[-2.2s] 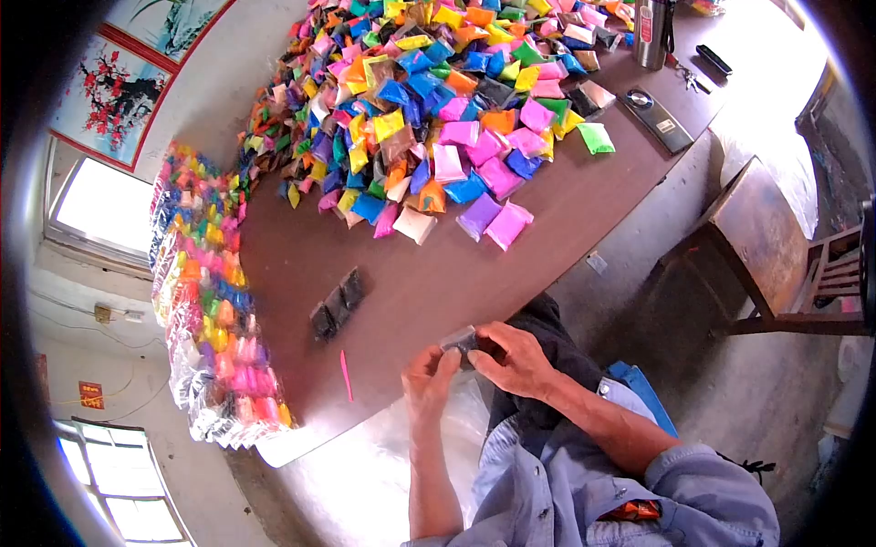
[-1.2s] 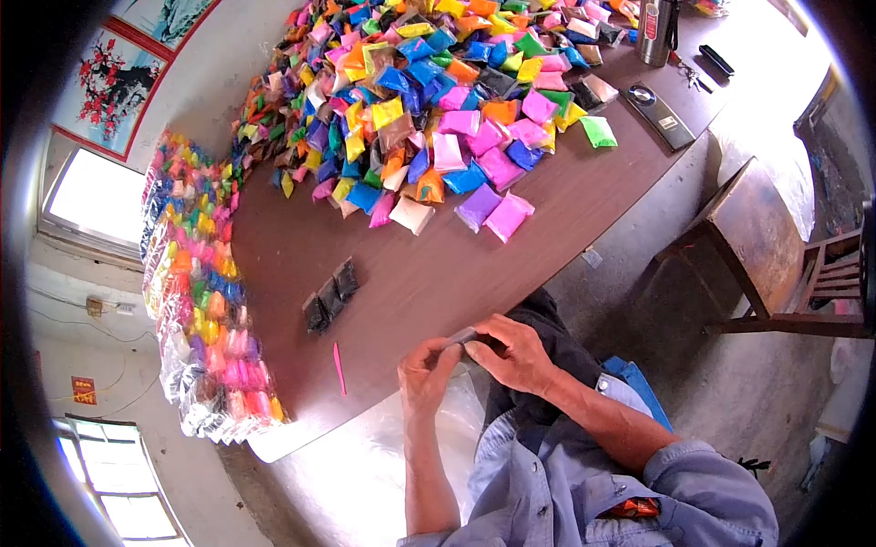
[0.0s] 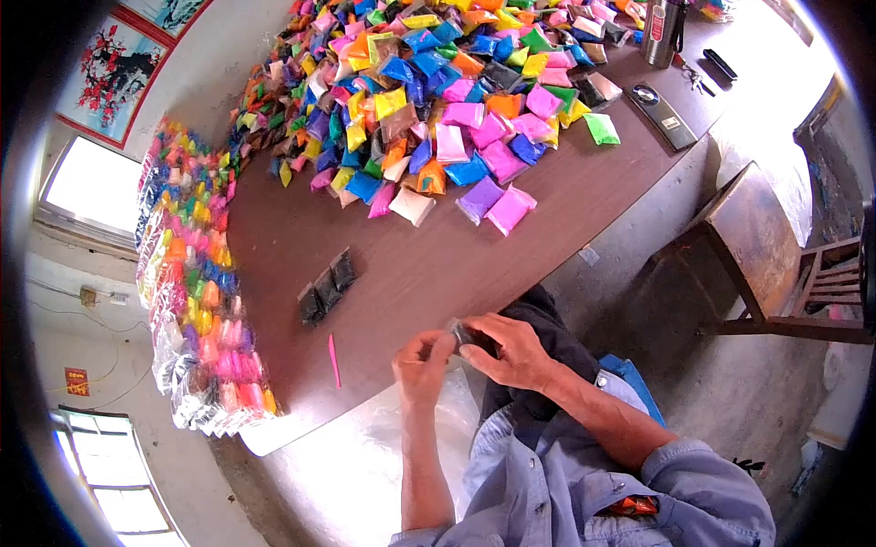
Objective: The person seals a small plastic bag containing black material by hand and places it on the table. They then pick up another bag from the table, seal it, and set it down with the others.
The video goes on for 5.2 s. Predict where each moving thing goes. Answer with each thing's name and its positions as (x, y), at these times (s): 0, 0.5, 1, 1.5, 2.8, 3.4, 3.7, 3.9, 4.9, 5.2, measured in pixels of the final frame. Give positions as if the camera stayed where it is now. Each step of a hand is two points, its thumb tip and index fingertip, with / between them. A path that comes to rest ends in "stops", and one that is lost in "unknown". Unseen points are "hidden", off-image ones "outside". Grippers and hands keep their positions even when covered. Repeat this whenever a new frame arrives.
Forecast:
small clear bag of black material: (465, 334) (473, 340) (475, 343) (469, 329) (454, 287) (456, 287) (456, 290) stops
pink plastic stick tool: (334, 360) (334, 360) (334, 360) (334, 360) (329, 354) (327, 357) (432, 320) (451, 299) (457, 282) (454, 274)
left hand: (453, 339)/(447, 337) (456, 340)/(451, 334) (455, 336)/(453, 336) (449, 336)/(448, 330) (332, 367)/(327, 366) (328, 367)/(324, 366) (424, 331)/(420, 325) (445, 311)/(441, 307) (445, 288)/(441, 290) (445, 278)/(437, 280)
right hand: (470, 351)/(466, 326) (471, 353)/(467, 331) (472, 352)/(467, 333) (477, 338)/(474, 320) (465, 301)/(465, 275) (480, 309)/(472, 288) (486, 315)/(469, 295) stops

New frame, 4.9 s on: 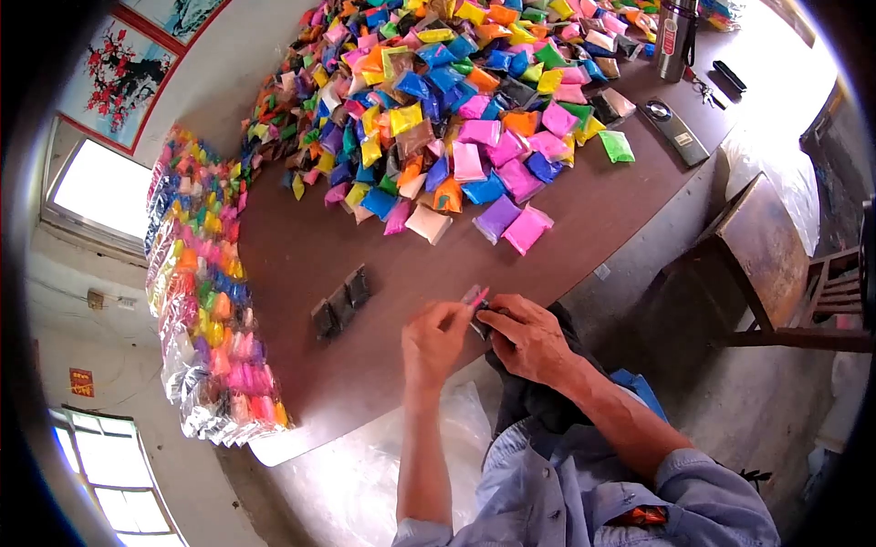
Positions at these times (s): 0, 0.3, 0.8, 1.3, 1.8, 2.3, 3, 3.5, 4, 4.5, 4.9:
pink plastic stick tool: (475, 302) (471, 294) (460, 312) (453, 313) (448, 310) (458, 290) (464, 301) (450, 292) (460, 275) (446, 297) (439, 302)
left hand: (462, 308)/(459, 310) (462, 298)/(453, 299) (455, 316)/(450, 317) (451, 318)/(444, 320) (445, 321)/(438, 322) (449, 296)/(442, 293) (461, 316)/(457, 315) (444, 304)/(438, 306) (451, 286)/(448, 289) (445, 308)/(439, 313) (442, 312)/(437, 318)
right hand: (500, 334)/(485, 315) (499, 332)/(483, 312) (499, 335)/(484, 316) (496, 334)/(483, 317) (496, 335)/(484, 317) (495, 335)/(485, 317) (499, 315)/(501, 296) (489, 317)/(487, 305) stops

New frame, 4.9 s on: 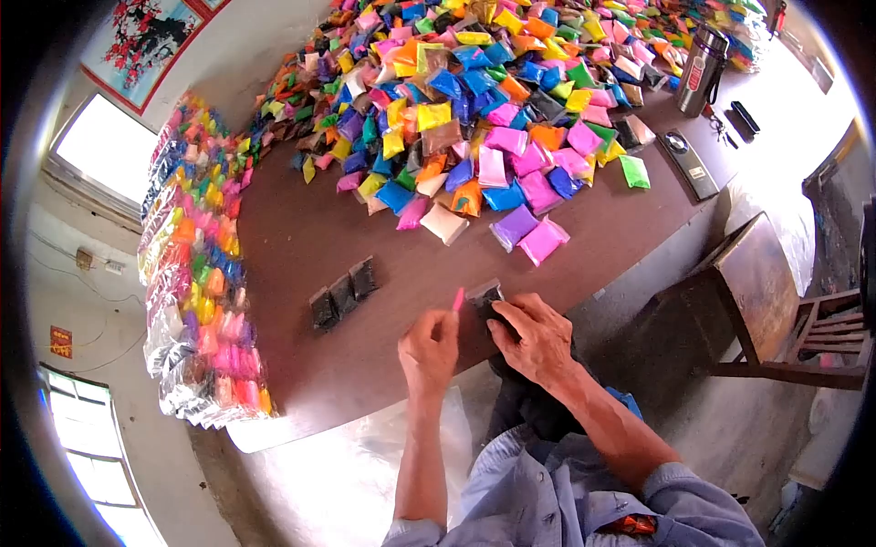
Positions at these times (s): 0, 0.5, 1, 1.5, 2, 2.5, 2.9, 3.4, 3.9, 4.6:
small clear bag of black material: (487, 301) (487, 305) (491, 306) (491, 308) (493, 309) (474, 296) (352, 292) (357, 273) (363, 278) (363, 278)
pink plastic stick tool: (456, 304) (402, 330) (315, 375) (317, 375) (299, 373) stops
left hand: (452, 314)/(445, 319) (398, 342)/(395, 343) (314, 383)/(316, 387) (315, 385)/(316, 389) (298, 382)/(299, 386) stops
right hand: (498, 323)/(500, 305) (494, 325)/(490, 304) (483, 343)/(480, 297) (489, 342)/(483, 300) (503, 338)/(492, 302) (474, 319)/(465, 300) (351, 309)/(341, 294) (340, 306)/(331, 295) (359, 278)/(350, 264) (399, 161)/(400, 143)

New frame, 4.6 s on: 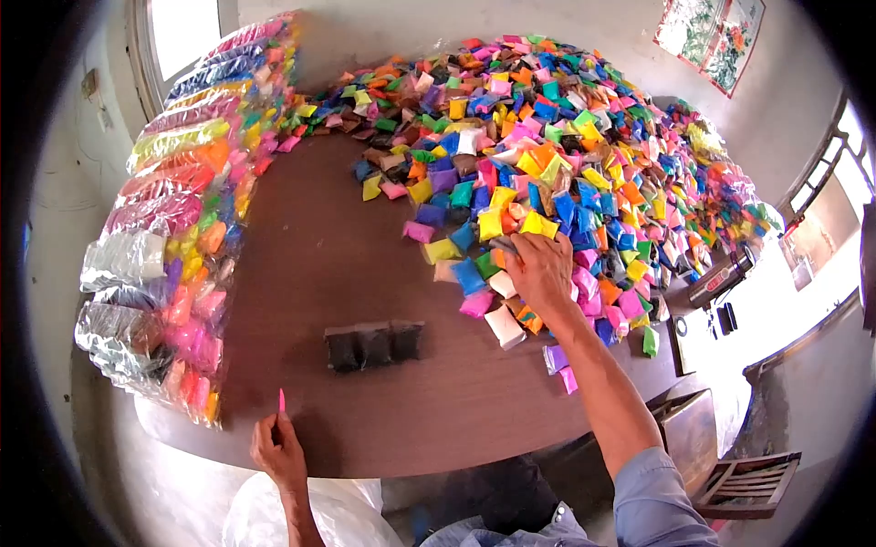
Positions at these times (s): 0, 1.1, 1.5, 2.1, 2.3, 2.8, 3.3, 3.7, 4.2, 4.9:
pink plastic stick tool: (282, 403) (293, 423) stops
small clear bag of dark gray material: (505, 246) (503, 414) (500, 411) (510, 407) (510, 408) (512, 415) (508, 416) (515, 413) (504, 407) (504, 403)
left hand: (280, 415)/(277, 419) (499, 425)/(486, 408) (499, 423)/(488, 415) (509, 425)/(501, 414) (503, 419)/(492, 417) (501, 415)/(496, 412) (494, 415)/(493, 411) (510, 416)/(503, 415) (501, 413)/(492, 421) (501, 413)/(494, 417)
right hand: (507, 255)/(515, 238) (524, 422)/(522, 424) (534, 414)/(523, 416) (533, 411)/(526, 405) (534, 416)/(527, 404) (525, 425)/(524, 412) (524, 422)/(524, 412) (532, 419)/(528, 414) (527, 418)/(523, 410) (533, 415)/(529, 405)

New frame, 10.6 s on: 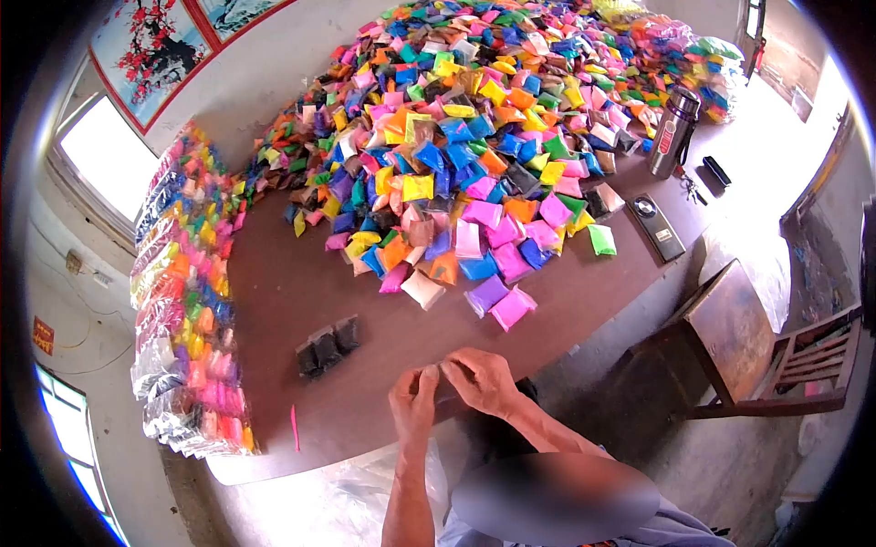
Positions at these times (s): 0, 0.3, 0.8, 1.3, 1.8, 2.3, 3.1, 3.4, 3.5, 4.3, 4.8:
small clear bag of dark gray material: (441, 369) (438, 372) (445, 364) (443, 367) (435, 369) (423, 368) (353, 400) (357, 405) (421, 397) (487, 409) (457, 407)
left hand: (430, 370)/(432, 372) (435, 370)/(437, 376) (438, 371)/(438, 378) (433, 368)/(435, 375) (420, 363)/(426, 368) (402, 360)/(418, 364) (343, 393)/(341, 397) (351, 397)/(349, 406) (419, 395)/(414, 400) (483, 414)/(479, 409) (443, 406)/(445, 402)
right hand: (449, 366)/(449, 364) (451, 364)/(451, 361) (452, 361)/(454, 354) (449, 367)/(447, 355) (452, 388)/(445, 349) (458, 402)/(458, 383) (593, 399)/(586, 393) (586, 403)/(578, 397) (580, 403)/(573, 397) (497, 413)/(493, 401) (470, 406)/(468, 398)

